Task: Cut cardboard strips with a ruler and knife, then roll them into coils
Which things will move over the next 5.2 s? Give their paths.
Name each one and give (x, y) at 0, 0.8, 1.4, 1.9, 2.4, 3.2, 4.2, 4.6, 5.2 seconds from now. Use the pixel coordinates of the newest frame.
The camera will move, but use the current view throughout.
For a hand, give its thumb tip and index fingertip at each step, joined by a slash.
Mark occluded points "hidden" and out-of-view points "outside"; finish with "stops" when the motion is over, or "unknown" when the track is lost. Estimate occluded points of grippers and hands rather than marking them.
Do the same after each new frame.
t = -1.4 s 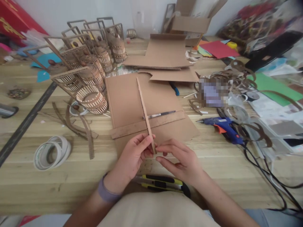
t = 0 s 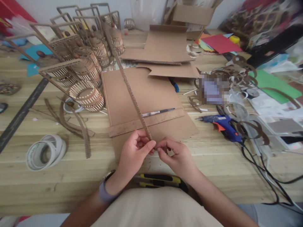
narrow cardboard strip: (131, 95) (158, 109) (171, 112) (174, 107) (162, 111) (158, 112) (160, 113) (160, 114) (160, 119)
left hand: (157, 141)/(149, 138) (156, 144)/(157, 145) (150, 148)/(152, 155) (151, 145)/(155, 152) (153, 149)/(155, 157) (154, 149)/(159, 155) (156, 149)/(161, 153) (156, 147)/(159, 154) (158, 149)/(164, 153)
right hand: (159, 148)/(158, 153) (162, 146)/(161, 152) (160, 148)/(159, 153) (157, 150)/(158, 147) (162, 147)/(161, 151) (161, 148)/(159, 152) (163, 148)/(162, 152) (160, 148)/(158, 151) (165, 146)/(164, 149)

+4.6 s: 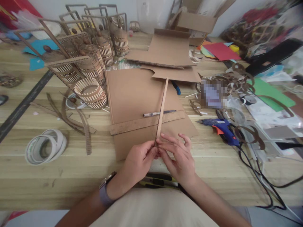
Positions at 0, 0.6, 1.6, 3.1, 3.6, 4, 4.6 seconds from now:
narrow cardboard strip: (161, 115) (162, 120) (164, 123) (164, 127) (164, 127) (165, 128) (162, 128)
thin curled brown paper strip: hidden (163, 146) (169, 145) (173, 146) (170, 146) (176, 144) (174, 147)
right hand: (162, 147)/(160, 150) (167, 146)/(166, 148) (169, 144)/(168, 145) (167, 145)/(164, 147) (162, 147)/(162, 149) (168, 144)/(165, 144) (164, 146)/(162, 147)

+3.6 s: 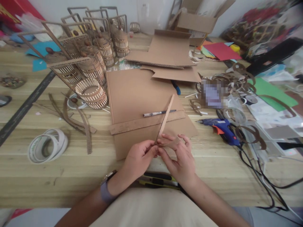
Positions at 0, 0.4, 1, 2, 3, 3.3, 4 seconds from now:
narrow cardboard strip: (163, 126) (164, 128) (161, 128) (163, 129) (163, 130) (162, 130) (160, 132)
thin curled brown paper strip: (169, 146) (176, 144) (173, 147) (177, 145) (179, 146) (180, 150) (183, 148)
right hand: (161, 146)/(161, 148) (168, 144)/(164, 144) (163, 145)/(161, 147) (168, 144)/(165, 146) (162, 147)/(161, 148) stops

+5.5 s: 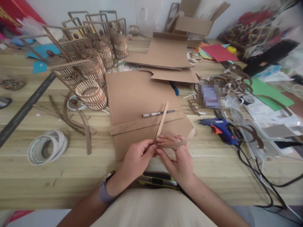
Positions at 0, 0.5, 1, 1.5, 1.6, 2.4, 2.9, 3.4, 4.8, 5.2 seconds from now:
narrow cardboard strip: (159, 133) (159, 136) (157, 137) (155, 139) (154, 139) (156, 138) (168, 143) (160, 137) (154, 141) (156, 142)
thin curled brown paper strip: (181, 144) (186, 142) (187, 154) (153, 179) (150, 183) (193, 152) (181, 118) (192, 142) (189, 141) (197, 139)
left hand: (157, 145)/(162, 148) (160, 148)/(163, 153) (157, 146)/(160, 153) (156, 144)/(162, 143) (155, 142)/(160, 139) (158, 145)/(162, 142) (161, 147)/(161, 139) (152, 150)/(158, 139) (154, 144)/(160, 147) (155, 147)/(160, 150)
right hand: (160, 147)/(158, 146) (166, 146)/(163, 145) (159, 148)/(158, 150) (156, 158)/(153, 165) (154, 161)/(152, 168) (160, 148)/(158, 149) (177, 131)/(177, 132) (166, 141)/(166, 141) (157, 148)/(158, 147) (166, 145)/(159, 142)

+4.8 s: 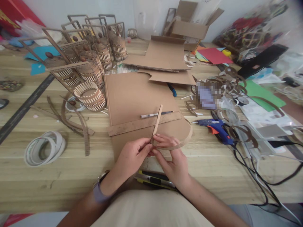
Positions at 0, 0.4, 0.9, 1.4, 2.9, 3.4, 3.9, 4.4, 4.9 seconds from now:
thin curled brown paper strip: (186, 141) (193, 139) (187, 133) (192, 135) (196, 133) (192, 129) (178, 133) (182, 131) (184, 124)
right hand: (155, 148)/(155, 147) (163, 145)/(157, 142) (156, 147)/(154, 147) (160, 146)/(157, 145) (160, 147)/(159, 148) (164, 144)/(161, 145) (157, 146)/(155, 146) (161, 146)/(159, 145) (161, 143)/(160, 142)

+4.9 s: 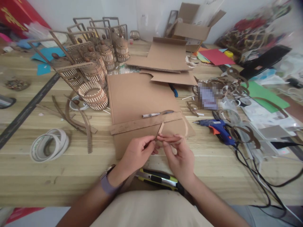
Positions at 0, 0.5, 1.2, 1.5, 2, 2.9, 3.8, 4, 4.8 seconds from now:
narrow cardboard strip: (155, 138) (155, 133) (150, 128) (150, 129) (152, 130) (151, 134) (150, 133) (116, 182) (118, 180)
thin curled brown paper strip: (186, 123) (181, 123) (176, 115) (175, 119) (178, 115) (178, 116) (178, 118) (178, 120) (171, 118)
left hand: (157, 142)/(162, 145) (158, 137)/(163, 138) (153, 133)/(158, 136) (153, 133)/(158, 133) (153, 135)/(156, 142) (153, 135)/(157, 140) (154, 134)/(158, 137) (153, 133)/(157, 137) (155, 136)/(156, 139)
right hand: (163, 141)/(162, 141) (160, 140)/(159, 138) (161, 128)/(158, 126) (156, 135)/(155, 132) (161, 134)/(160, 133) (160, 135)/(158, 133) (159, 136)/(157, 134) (157, 137)/(155, 134) (174, 123)/(175, 126)

